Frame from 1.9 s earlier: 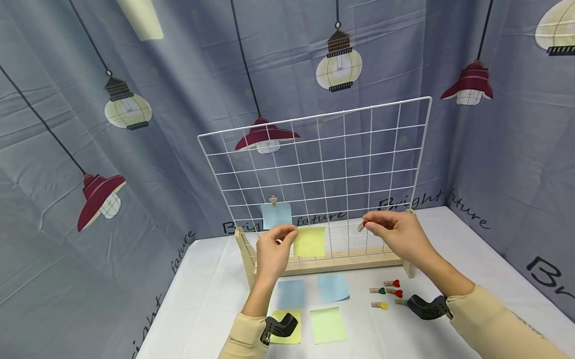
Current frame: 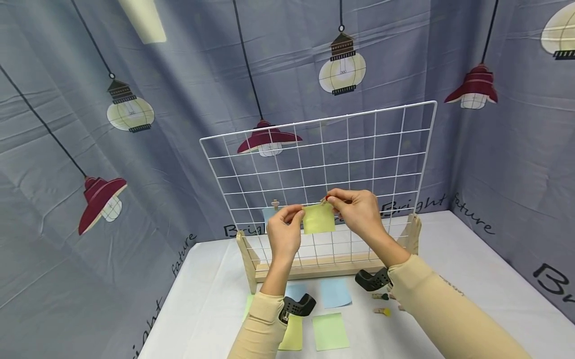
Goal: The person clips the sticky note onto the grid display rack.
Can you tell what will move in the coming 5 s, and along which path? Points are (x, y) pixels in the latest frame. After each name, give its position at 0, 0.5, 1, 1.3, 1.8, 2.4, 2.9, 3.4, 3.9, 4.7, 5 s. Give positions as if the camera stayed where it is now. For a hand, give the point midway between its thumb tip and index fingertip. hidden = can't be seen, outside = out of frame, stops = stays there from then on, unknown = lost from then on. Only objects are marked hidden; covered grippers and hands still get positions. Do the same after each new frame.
left hand: (311, 209) (312, 208) (312, 208) (312, 209) (310, 215) (313, 223) (312, 230) (304, 237) (303, 247) (289, 263) (286, 266)
right hand: (334, 197) (327, 200) (327, 197) (330, 198) (340, 206) (354, 220) (365, 233) (384, 242) (401, 249) (417, 256) (417, 257)

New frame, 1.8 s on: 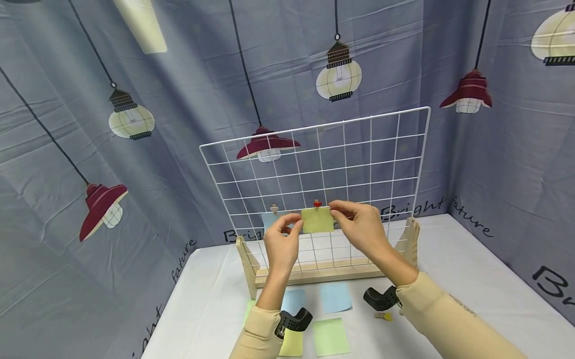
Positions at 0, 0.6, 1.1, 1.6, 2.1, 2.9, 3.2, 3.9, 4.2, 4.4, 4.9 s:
left hand: (309, 219) (312, 226) (311, 234) (303, 241) (303, 251) (288, 267) (286, 270) (263, 286) (258, 293) (258, 295) (260, 300)
right hand: (338, 209) (352, 223) (363, 236) (382, 245) (400, 252) (416, 259) (416, 260) (417, 263) (419, 266) stops

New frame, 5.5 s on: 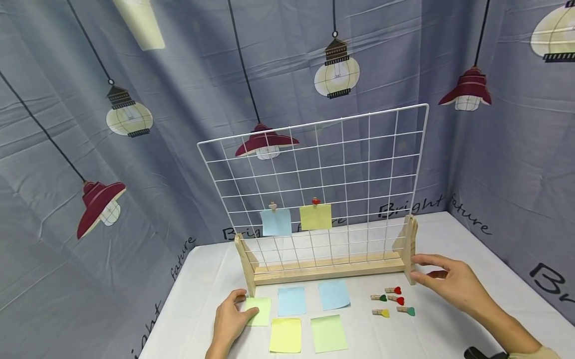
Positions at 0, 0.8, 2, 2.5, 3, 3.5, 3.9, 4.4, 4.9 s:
light green sticky note: (258, 312) (257, 312) (254, 303) (258, 297) (267, 288) (281, 279) (287, 276) stops
left hand: (259, 300) (259, 307) (252, 295) (256, 287) (265, 277) (278, 270) (283, 266) stops
right hand: (417, 267) (417, 270) (416, 270) (415, 271) (412, 271) (409, 271) (407, 271) (408, 278) (407, 283)

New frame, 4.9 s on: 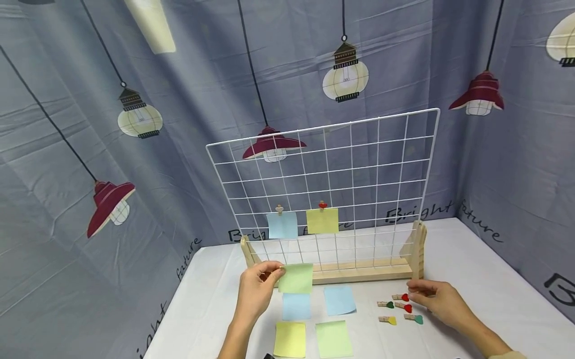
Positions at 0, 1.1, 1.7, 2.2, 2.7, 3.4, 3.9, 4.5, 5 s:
light green sticky note: (296, 278) (297, 280) (298, 280) (299, 279) (302, 278) (312, 273) (328, 268) (350, 254) (357, 243)
wooden clip with red heart: (402, 297) (400, 296) (402, 294) (404, 288) (404, 279) (404, 271) (399, 267) (392, 250) (385, 236)
left hand: (292, 270) (293, 271) (295, 270) (297, 270) (298, 268) (309, 263) (324, 257) (345, 243) (351, 235)
right hand: (415, 289) (410, 297) (411, 295) (415, 289) (417, 282) (413, 268) (405, 264) (401, 245) (395, 232)

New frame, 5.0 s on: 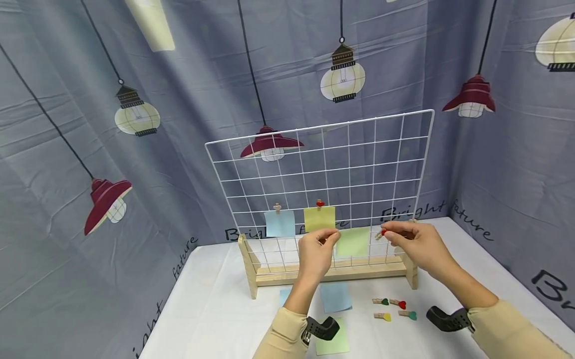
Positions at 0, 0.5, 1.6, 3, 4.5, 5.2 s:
light green sticky note: (353, 241) (359, 230) (361, 219) stops
wooden clip with red heart: (381, 233) (375, 217) (364, 201) stops
left hand: (347, 233) (354, 222) (354, 210) (354, 215) (340, 235) (320, 249)
right hand: (391, 230) (385, 215) (375, 198) (376, 200) (389, 232) (396, 245)

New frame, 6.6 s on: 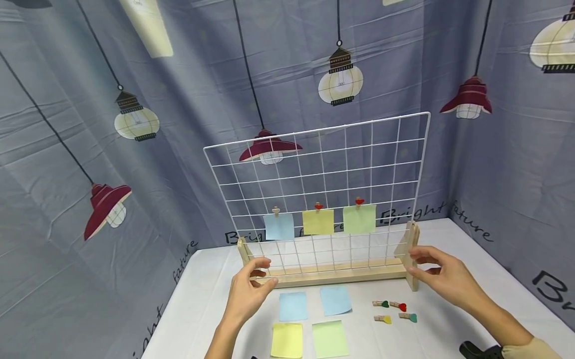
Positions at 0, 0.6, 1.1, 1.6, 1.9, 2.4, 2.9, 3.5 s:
left hand: (282, 271) (283, 288) (283, 305) (284, 319) (285, 324) (287, 331) (287, 331) (288, 324)

